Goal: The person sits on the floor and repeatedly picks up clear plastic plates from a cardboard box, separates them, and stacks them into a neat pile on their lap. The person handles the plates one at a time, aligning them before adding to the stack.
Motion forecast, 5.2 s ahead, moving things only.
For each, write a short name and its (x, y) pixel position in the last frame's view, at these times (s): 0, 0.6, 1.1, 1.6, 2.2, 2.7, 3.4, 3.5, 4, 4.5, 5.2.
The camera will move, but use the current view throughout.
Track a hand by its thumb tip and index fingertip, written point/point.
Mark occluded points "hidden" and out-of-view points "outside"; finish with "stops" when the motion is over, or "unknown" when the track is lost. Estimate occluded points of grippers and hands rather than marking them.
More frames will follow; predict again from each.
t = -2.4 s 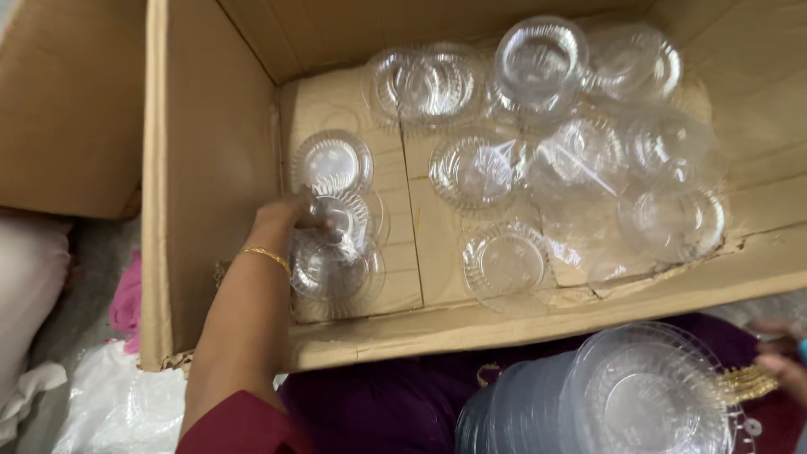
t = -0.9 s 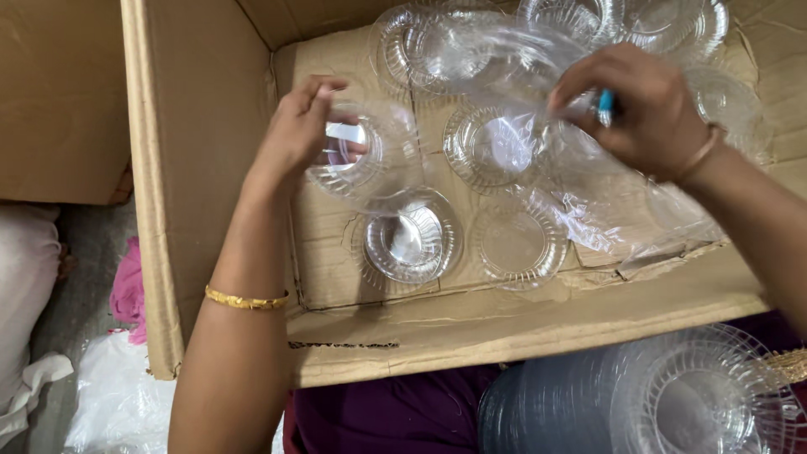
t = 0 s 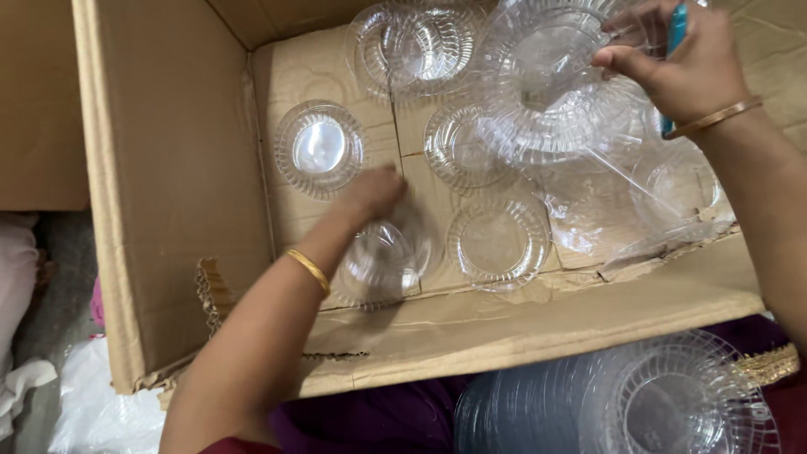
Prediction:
blue utility knife: (675, 50) (600, 89) (738, 63) outside outside outside outside outside outside outside outside
small bunch of clear plastic plates: (561, 78) (502, 104) (434, 117) (446, 151) (488, 156) (406, 114) outside outside outside outside outside
clear ribbed plastic plate: hidden hidden (684, 108) (671, 61) (631, 17) (647, 42) outside hidden hidden hidden hidden
left hand: (393, 193)/(401, 184) (436, 90)/(441, 59) (387, 107)/(367, 70) (412, 125)/(400, 84) (440, 135)/(434, 79) (337, 97)/(329, 14) outside outside outside outside outside
right hand: (596, 55)/(611, 32) (544, 88)/(544, 55) (678, 96)/(726, 54) (691, 34)/(716, 9) outside (775, 13)/outside outside outside outside outside outside

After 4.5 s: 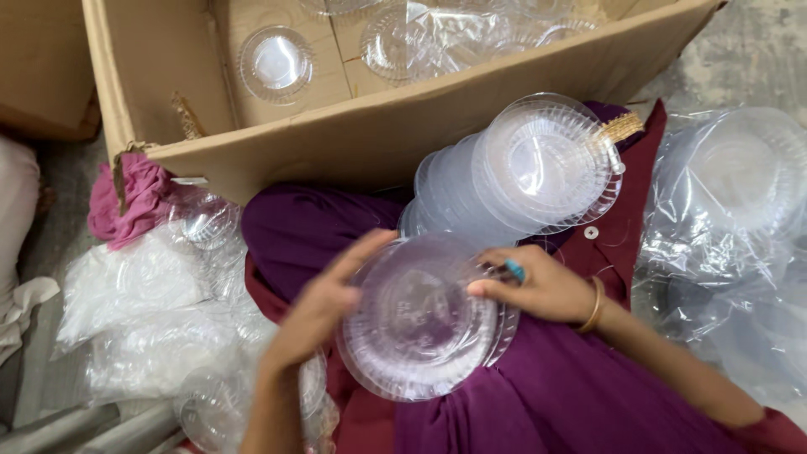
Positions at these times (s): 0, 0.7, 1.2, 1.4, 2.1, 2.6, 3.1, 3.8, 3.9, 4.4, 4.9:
blue utility knife: (511, 270) (641, 156) (673, 194) (719, 178) (565, 244) (712, 176) (557, 250) (710, 181) (709, 177) (576, 238) (712, 186)
small bunch of clear plastic plates: (422, 315) (446, 301) (447, 307) (449, 307) (446, 302) (440, 306) (448, 299) stops
clear ribbed plastic plate: hidden hidden (551, 217) (586, 165) (539, 152) hidden hidden hidden hidden hidden hidden
clear ribbed plastic plate: hidden hidden hidden hidden (474, 300) (569, 152) (543, 147) hidden hidden hidden hidden
clear ribbed plastic plate: hidden hidden hidden hidden hidden hidden hidden (578, 139) (578, 135) (549, 148) hidden
clear ribbed plastic plate: hidden hidden hidden hidden hidden hidden hidden hidden hidden (475, 284) (574, 142)
left hand: (321, 286)/(362, 241) (374, 235)/(431, 225) (420, 266)/(434, 231) (417, 266)/(431, 233) (410, 249)/(434, 228) (405, 248)/(436, 229) (420, 256)/(437, 220) (413, 257)/(435, 224) (416, 256)/(437, 223) (418, 243)/(438, 225) (420, 255)/(437, 225)
right hand: (480, 292)/(476, 270) (585, 153)/(589, 147) (608, 173)/(609, 170) (660, 146)/(665, 144) (531, 245)/(528, 230) (650, 146)/(657, 147) (517, 253)/(513, 240) (653, 148)/(659, 147) (648, 147)/(655, 143) (529, 243)/(523, 233) (655, 153)/(652, 152)

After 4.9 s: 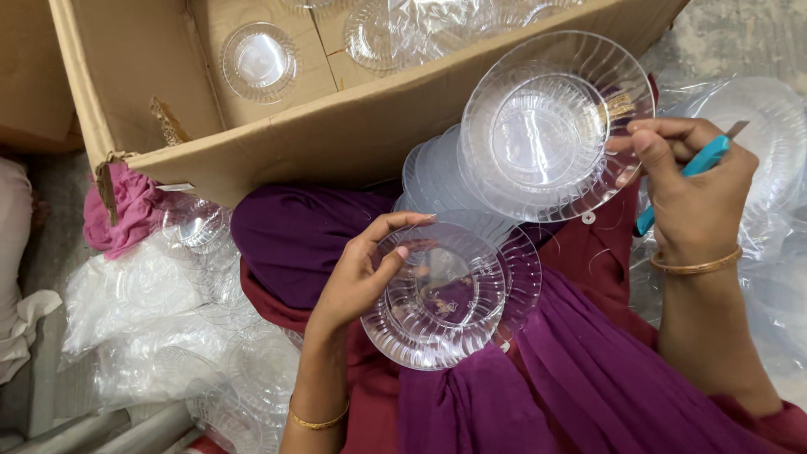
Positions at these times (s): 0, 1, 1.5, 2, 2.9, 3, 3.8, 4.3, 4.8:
blue utility knife: (700, 164) (707, 153) (647, 169) (541, 237) (634, 194) (639, 192) (743, 167) (768, 210) (641, 221)
small bunch of clear plastic plates: (439, 293) (433, 295) (438, 295) (445, 290) (480, 201) (472, 198) (406, 178) (487, 142) (531, 136)
clear ribbed plastic plate: hidden (560, 137) (534, 133) (534, 133) hidden hidden hidden hidden hidden
large clear ribbed plastic plate: hidden hidden hidden hidden (512, 197) (515, 197) (621, 127) (773, 95) (552, 176)
left hand: (407, 250)/(422, 219) (398, 238)/(422, 214) (399, 235)/(427, 211) (376, 219)/(431, 206) (402, 229)/(409, 187) (397, 225)/(399, 185) (353, 214)/(342, 178) (427, 146)/(415, 103) (465, 181)/(454, 135)
right hand: (641, 133)/(638, 132) (651, 122)/(645, 117) (588, 170)/(597, 151) (505, 250)/(504, 231) (576, 173)/(570, 175) (579, 169)/(573, 172) (702, 129)/(694, 141) outside (612, 194)/(613, 169)

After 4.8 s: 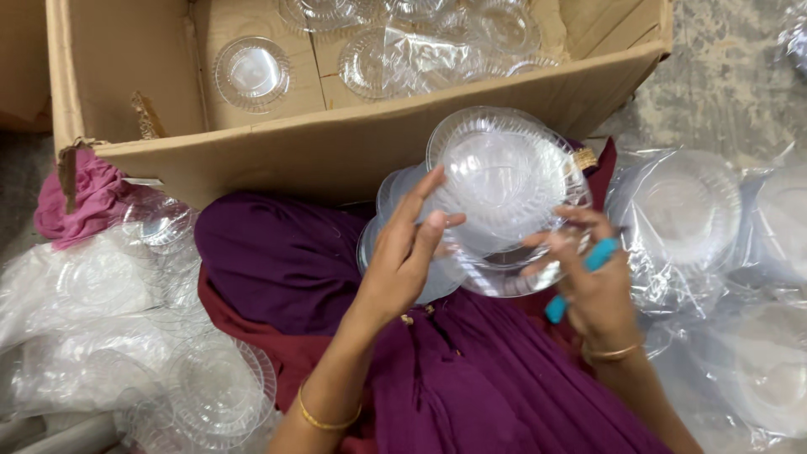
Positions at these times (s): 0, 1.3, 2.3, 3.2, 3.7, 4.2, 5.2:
blue utility knife: (590, 265) (525, 304) (531, 334) (523, 365) (519, 378) (519, 319) (403, 287)
large clear ribbed plastic plate: (514, 214) (447, 385) (437, 403) (422, 407) (413, 408) (413, 339) (268, 221)
left hand: (430, 208)/(425, 164) (417, 281)/(465, 277) (410, 300)/(456, 291) (376, 320)/(420, 300) (359, 324)/(402, 299) (302, 291)/(347, 249) (178, 246)/(182, 199)
right hand: (566, 237)/(569, 214) (585, 423)/(526, 318) (573, 437)/(512, 307) outside/(521, 375) outside/(505, 372) (503, 415)/(512, 339) (409, 302)/(413, 285)

